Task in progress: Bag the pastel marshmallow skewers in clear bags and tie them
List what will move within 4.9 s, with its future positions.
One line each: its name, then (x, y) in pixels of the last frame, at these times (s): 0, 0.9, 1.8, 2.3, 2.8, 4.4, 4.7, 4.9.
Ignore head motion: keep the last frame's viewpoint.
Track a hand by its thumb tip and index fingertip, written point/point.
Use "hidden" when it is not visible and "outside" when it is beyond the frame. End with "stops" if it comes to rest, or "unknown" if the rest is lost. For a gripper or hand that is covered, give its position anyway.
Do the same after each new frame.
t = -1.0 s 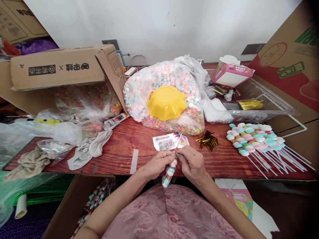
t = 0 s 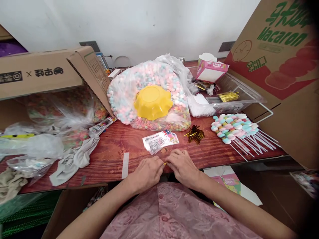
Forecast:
bagged pastel marshmallow skewer: (160, 169) (160, 159) (161, 153) (160, 156) (160, 154) (157, 160) (163, 144) (175, 169)
gold twist tie: hidden (191, 134) (165, 151) (161, 153) (168, 156) hidden (167, 155) hidden
left hand: (162, 167)/(162, 172) (165, 159)/(163, 167) (165, 152)/(165, 160) (163, 158)/(161, 166) (163, 153)/(160, 164) (163, 163)/(158, 164) unknown
right hand: (169, 164)/(167, 165) (194, 133)/(193, 133) (169, 154)/(163, 154) (168, 157)/(161, 156) (170, 158)/(170, 152) (169, 164)/(169, 169) (167, 155)/(172, 160) (168, 154)/(168, 159)

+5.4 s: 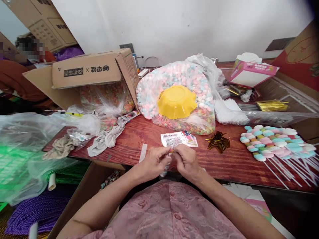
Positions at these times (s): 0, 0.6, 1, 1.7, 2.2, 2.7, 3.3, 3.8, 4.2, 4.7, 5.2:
pastel marshmallow skewer: hidden hidden hidden (268, 136) (245, 144) (211, 143) (197, 149) (189, 150) (180, 156) (181, 156) (176, 156)
clear printed candy bag: hidden hidden hidden hidden (177, 138) (178, 138) (173, 142) (167, 145) (157, 150) (157, 149) (154, 150)
left hand: (172, 161)/(176, 159) (170, 155)/(169, 155) (184, 145)/(185, 146) (178, 141)/(178, 144) (174, 143)/(177, 146) (178, 142)/(178, 144) (181, 146)/(180, 149) (185, 156)/(181, 149) (181, 163)/(174, 156) (170, 157)/(177, 148) (169, 158)/(166, 158)
right hand: (172, 155)/(172, 160) (185, 159)/(180, 161) (303, 155)/(300, 152) (291, 152)/(287, 151) (266, 159)/(266, 157) (230, 154)/(227, 154) (218, 157)/(212, 157) (212, 158)/(205, 158) (205, 163)/(195, 162) (201, 164)/(196, 165) (197, 164)/(191, 164)

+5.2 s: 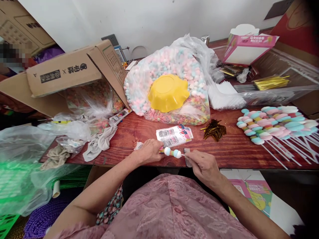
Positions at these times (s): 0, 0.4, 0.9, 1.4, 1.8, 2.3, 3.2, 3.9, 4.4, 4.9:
pastel marshmallow skewer: (168, 152) (170, 154) (169, 156) (166, 150) (167, 147) (167, 146) (167, 152) (167, 156) (168, 155) (166, 158)
clear printed candy bag: (147, 148) (153, 151) (154, 152) (164, 150) (165, 147) (165, 146) (166, 152) (166, 156) (167, 156) (165, 158)
left hand: (163, 154)/(161, 154) (166, 157)/(163, 155) (169, 160)/(167, 157) (168, 162)/(171, 147) (161, 149)/(161, 147) (162, 149)/(160, 146) (169, 159)/(165, 152) (175, 172)/(168, 163) (176, 170)/(171, 161) (167, 182)/(162, 165)
right hand: (191, 157)/(185, 158) (194, 158)/(188, 161) (182, 158)/(180, 164) (185, 152)/(179, 153) (187, 149)/(182, 153) (187, 148)/(184, 151) (187, 151)/(183, 154) (184, 156)/(182, 161) (180, 154)/(180, 158) (184, 150)/(185, 154)

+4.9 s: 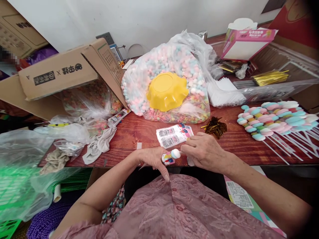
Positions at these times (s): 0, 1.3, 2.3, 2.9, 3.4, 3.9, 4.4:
pastel marshmallow skewer: (167, 158) (170, 157) (171, 157) (171, 158) (170, 159) (173, 160) (174, 156)
clear printed candy bag: (166, 159) (169, 156) (170, 156) (170, 158) (171, 159) (173, 160) (174, 157)
left hand: (169, 183)/(164, 165) (179, 170)/(171, 162) (179, 175)/(170, 165) (182, 174)/(173, 164) (179, 178)/(174, 167) (184, 173)/(176, 167) (187, 169)/(187, 165)
right hand: (186, 149)/(187, 153) (189, 158)/(188, 163) (191, 154)/(184, 157) (186, 155)/(182, 159) (186, 153)/(182, 157) (178, 160)/(180, 165) (184, 153)/(180, 157)

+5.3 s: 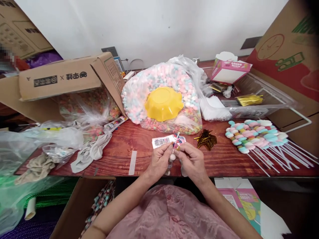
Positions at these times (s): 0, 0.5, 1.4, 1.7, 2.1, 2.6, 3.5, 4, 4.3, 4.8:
pastel marshmallow skewer: (172, 158) (169, 164) (160, 173) (158, 167) (156, 162) (162, 162) (184, 157) (182, 161) (182, 170) (171, 171)
clear printed candy bag: (171, 160) (169, 165) (159, 174) (157, 168) (156, 163) (161, 164) (183, 161) (177, 166) (174, 169) (170, 173)
gold twist tie: hidden hidden hidden hidden hidden hidden (196, 140) (187, 159) (184, 160) (178, 163)
left hand: (175, 147)/(179, 149) (179, 152)/(175, 160) (176, 166)/(171, 172) (178, 167)/(177, 174) (166, 152)/(164, 158) (172, 155)/(172, 156) (191, 145)/(191, 146) (186, 161)/(189, 166) (180, 171)/(184, 179) (176, 165)/(177, 172)
right hand: (177, 151)/(177, 156) (182, 147)/(177, 146) (181, 167)/(171, 163) (180, 166)/(182, 172) (209, 144)/(206, 144) (200, 138)/(198, 142) (204, 143)/(203, 142) (194, 153)/(189, 153) (182, 163)/(177, 160) (185, 156)/(183, 162)

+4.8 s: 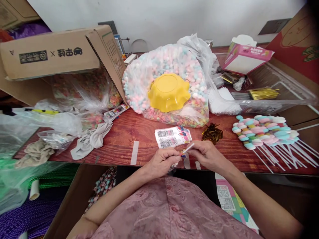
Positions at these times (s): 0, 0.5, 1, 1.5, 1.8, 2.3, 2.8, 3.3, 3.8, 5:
pastel marshmallow skewer: (174, 164) (174, 161) (169, 162) (174, 159) (165, 175) (161, 184) (161, 185) (167, 161) (171, 145) hidden
clear printed candy bag: (173, 165) (173, 163) (168, 164) (174, 160) (161, 177) (158, 184) (158, 185) (166, 159) (171, 145) hidden
gold twist tie: (182, 156) (176, 150) (173, 147) (179, 152) (179, 159) (175, 186) (174, 186) (180, 175) hidden hidden
left hand: (181, 158)/(181, 165) (179, 154)/(181, 159) (178, 151)/(175, 155) (182, 152)/(176, 159) (181, 167)/(178, 169) (173, 184)/(175, 186) (171, 182)/(177, 184) (168, 169)/(166, 164) (177, 144)/(181, 139) (177, 146)/(177, 145)
right hand: (190, 150)/(188, 155) (180, 153)/(173, 150) (180, 153)/(182, 142) (179, 156)/(180, 159) (188, 166)/(181, 169) (187, 188)/(177, 187) (183, 185)/(172, 186) (186, 173)/(183, 177) (177, 153)/(181, 160) (211, 151)/(206, 149)

